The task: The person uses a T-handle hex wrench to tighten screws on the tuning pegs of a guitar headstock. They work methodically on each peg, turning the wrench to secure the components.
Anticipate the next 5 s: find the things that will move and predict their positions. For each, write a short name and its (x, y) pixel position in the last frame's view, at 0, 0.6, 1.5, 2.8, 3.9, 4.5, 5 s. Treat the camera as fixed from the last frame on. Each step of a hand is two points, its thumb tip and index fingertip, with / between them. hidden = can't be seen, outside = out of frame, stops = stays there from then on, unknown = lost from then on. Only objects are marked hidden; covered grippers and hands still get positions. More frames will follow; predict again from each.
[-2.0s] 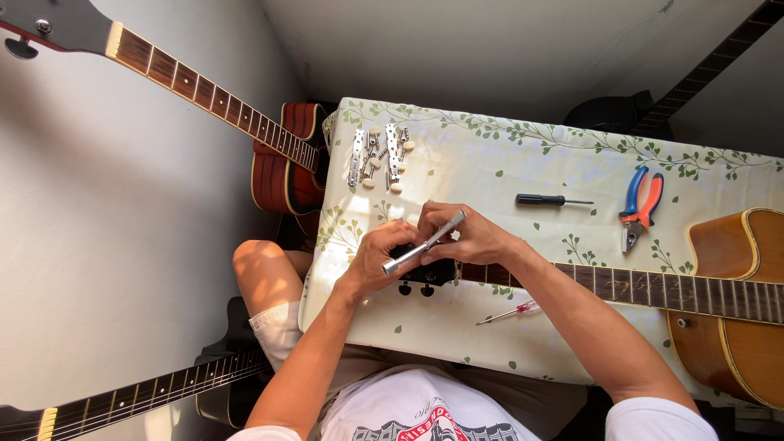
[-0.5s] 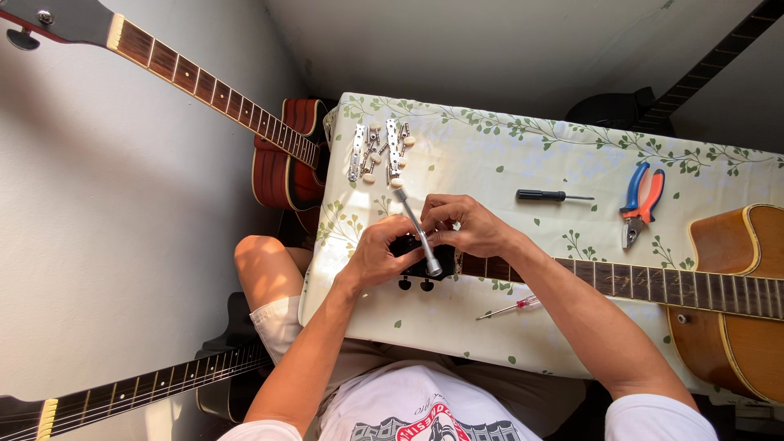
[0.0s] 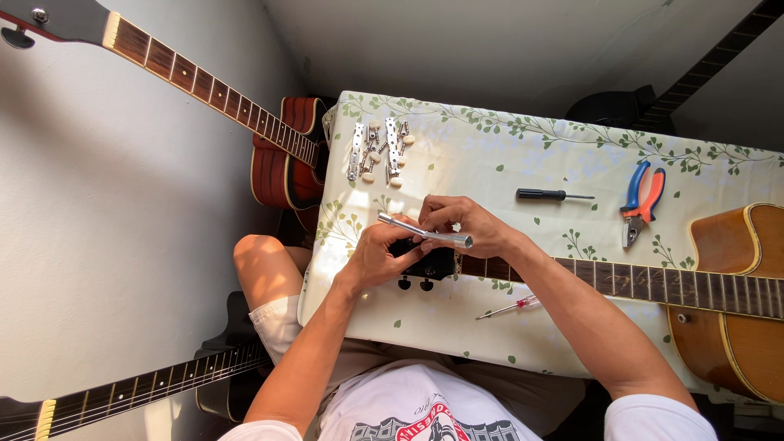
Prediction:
silver Y-shaped socket wrench: (425, 234) (422, 234) (424, 231) (423, 233) (418, 254) (413, 251) (411, 245)
right hand: (420, 246)/(426, 244) (417, 246)/(422, 244) (416, 248)/(429, 237) (417, 248)/(426, 242) (416, 249)/(414, 237) (431, 232)/(433, 246) (431, 230)/(435, 242)

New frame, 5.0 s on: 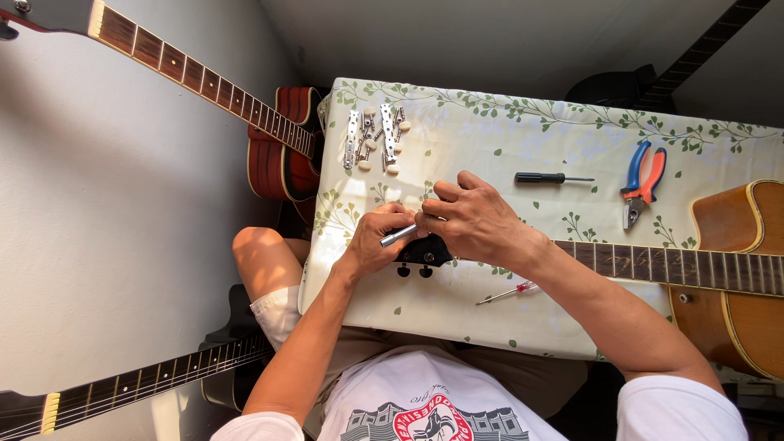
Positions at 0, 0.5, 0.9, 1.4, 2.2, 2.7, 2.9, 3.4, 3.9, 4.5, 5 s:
silver Y-shaped socket wrench: (409, 230) (411, 223) (411, 236) (425, 226) (409, 242) (427, 221) (408, 241) stops
right hand: (429, 214)/(433, 227) (436, 216)/(434, 224) (424, 226)/(417, 231) (443, 224)/(412, 228) (420, 225)/(417, 225) (441, 226)/(416, 223) (425, 226)/(428, 226) (442, 227)/(442, 234) (440, 227)/(440, 230) (444, 232)/(438, 232) (444, 233)/(429, 229)

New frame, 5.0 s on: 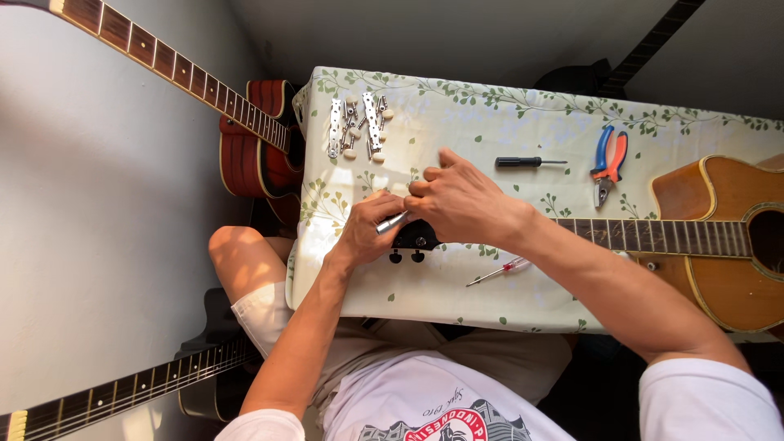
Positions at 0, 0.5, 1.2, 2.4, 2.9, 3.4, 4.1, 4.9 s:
silver Y-shaped socket wrench: (399, 218) (404, 191) (405, 219) (399, 213) (399, 214) (399, 212) (403, 194) (392, 206)
left hand: (412, 215)/(415, 218) (414, 213)/(415, 217) (420, 220)/(419, 219) (417, 216)/(411, 224) (412, 217)/(411, 222) (412, 216)/(414, 219) (391, 197)/(395, 191) (400, 218)/(396, 197)
right hand: (438, 214)/(424, 210) (435, 215)/(405, 220) (416, 213)/(417, 199) (442, 216)/(431, 213) (446, 221)/(432, 215) (445, 224)/(435, 220) (402, 197)/(397, 200) (393, 210)/(392, 208)

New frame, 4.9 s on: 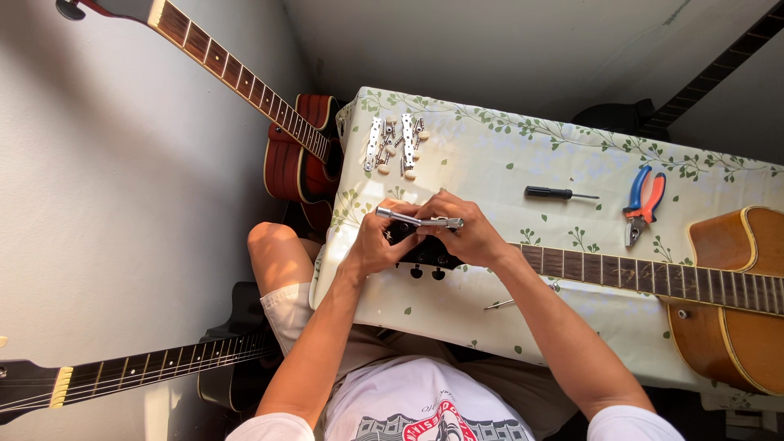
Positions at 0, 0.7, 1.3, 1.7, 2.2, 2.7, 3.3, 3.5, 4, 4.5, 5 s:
left hand: (425, 234)/(424, 214) (425, 232)/(423, 225) (428, 235)/(417, 229) (428, 229)/(419, 227) (432, 229)/(417, 227) (429, 233)/(412, 229) (425, 230)/(414, 223) (424, 232)/(415, 231) (428, 232)/(415, 229) stops

